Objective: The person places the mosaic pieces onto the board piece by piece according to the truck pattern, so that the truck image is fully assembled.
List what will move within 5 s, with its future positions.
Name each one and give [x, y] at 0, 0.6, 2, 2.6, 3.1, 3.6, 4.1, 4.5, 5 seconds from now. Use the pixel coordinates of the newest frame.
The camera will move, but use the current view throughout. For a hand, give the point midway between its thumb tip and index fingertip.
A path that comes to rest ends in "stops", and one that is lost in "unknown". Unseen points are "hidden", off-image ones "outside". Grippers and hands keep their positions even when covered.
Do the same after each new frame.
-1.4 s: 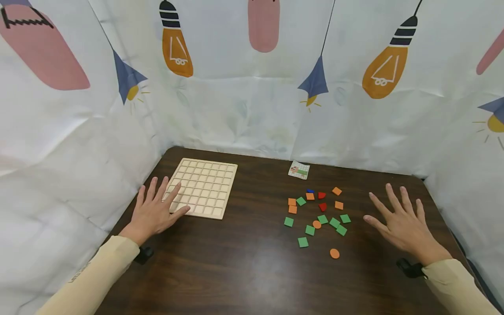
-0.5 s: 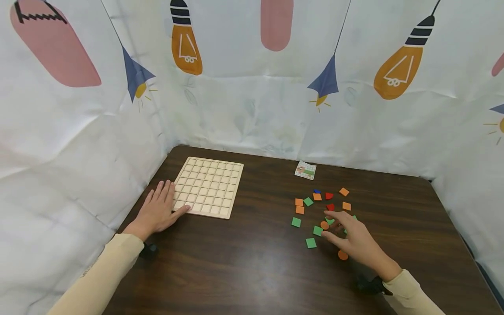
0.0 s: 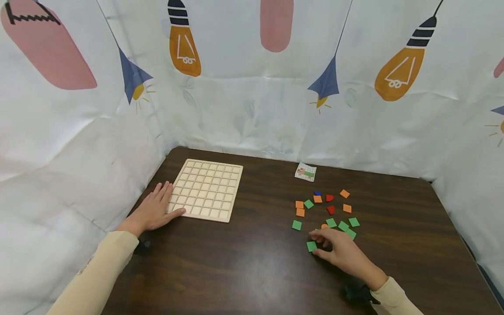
wooden grid board: [206, 189] [206, 189] [225, 201] [234, 209] [241, 215] [245, 217] stops
green square tile: [312, 247] [311, 248] [314, 223] [303, 212] [288, 207] [278, 213] [277, 218] stops
right hand: [305, 247] [304, 251] [307, 227] [295, 216] [280, 212] [270, 217] [268, 222] [267, 223] [272, 219]

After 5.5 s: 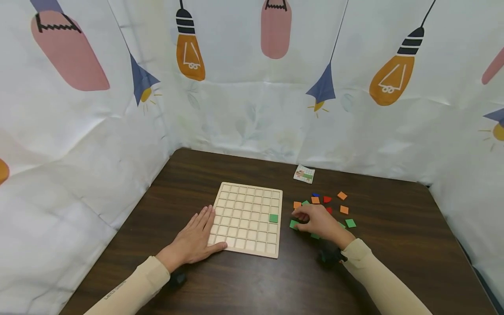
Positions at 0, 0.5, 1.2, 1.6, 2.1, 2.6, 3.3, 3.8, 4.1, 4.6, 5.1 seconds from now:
green square tile: [294, 225] [294, 225] [284, 221] [275, 225] stops
right hand: [287, 224] [286, 228] [276, 225] [267, 230] [264, 231] [265, 231] [292, 223] [307, 232] [308, 236] [304, 239] [303, 239]

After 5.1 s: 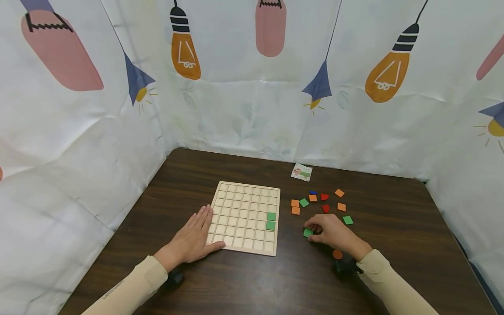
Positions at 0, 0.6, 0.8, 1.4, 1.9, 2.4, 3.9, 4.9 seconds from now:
green square tile: [308, 233] [304, 230] [300, 226] [285, 216] [273, 212] [264, 214] stops
right hand: [300, 237] [295, 232] [292, 229] [275, 220] [263, 216] [255, 217] [262, 215] [298, 213]

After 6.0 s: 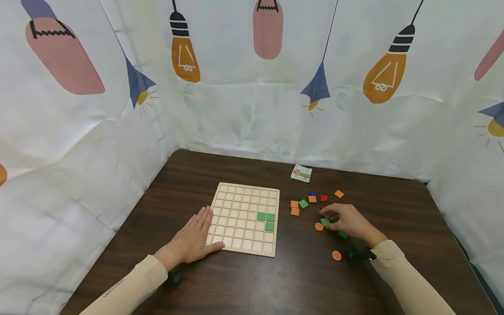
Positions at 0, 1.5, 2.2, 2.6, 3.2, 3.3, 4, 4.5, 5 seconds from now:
green square tile: [324, 221] [319, 214] [295, 210] [280, 212] [264, 220] [262, 222] stops
right hand: [316, 223] [310, 216] [287, 214] [270, 216] [253, 224] [252, 226] [248, 230] [249, 230] [253, 227]

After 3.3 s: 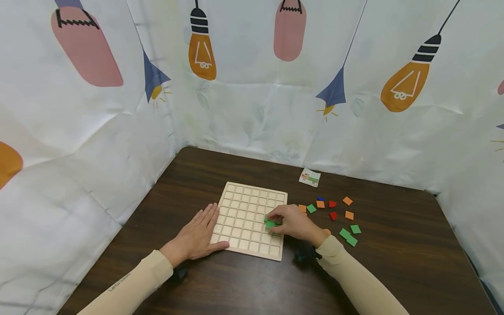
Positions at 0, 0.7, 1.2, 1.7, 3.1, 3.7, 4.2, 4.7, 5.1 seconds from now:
green square tile: [355, 229] [355, 229] [355, 229] [355, 229] [355, 229] [359, 229] [356, 224] [329, 212] [303, 208]
right hand: [260, 228] [256, 232] [256, 232] [261, 229] [342, 224] [350, 230] [348, 226] [321, 213] [294, 210]

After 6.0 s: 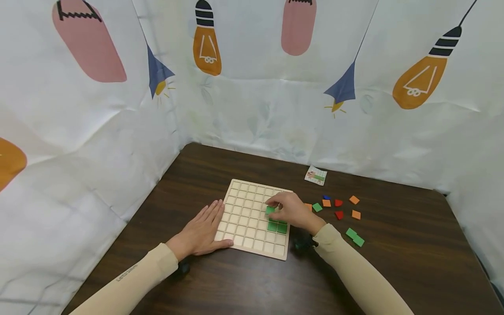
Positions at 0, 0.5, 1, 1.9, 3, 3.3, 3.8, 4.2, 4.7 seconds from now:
green square tile: [351, 233] [351, 233] [351, 233] [351, 233] [351, 233] [353, 233] [351, 230] [342, 223] [321, 215]
right hand: [260, 212] [253, 217] [254, 218] [290, 212] [342, 231] [343, 233] [342, 230] [333, 223] [312, 216]

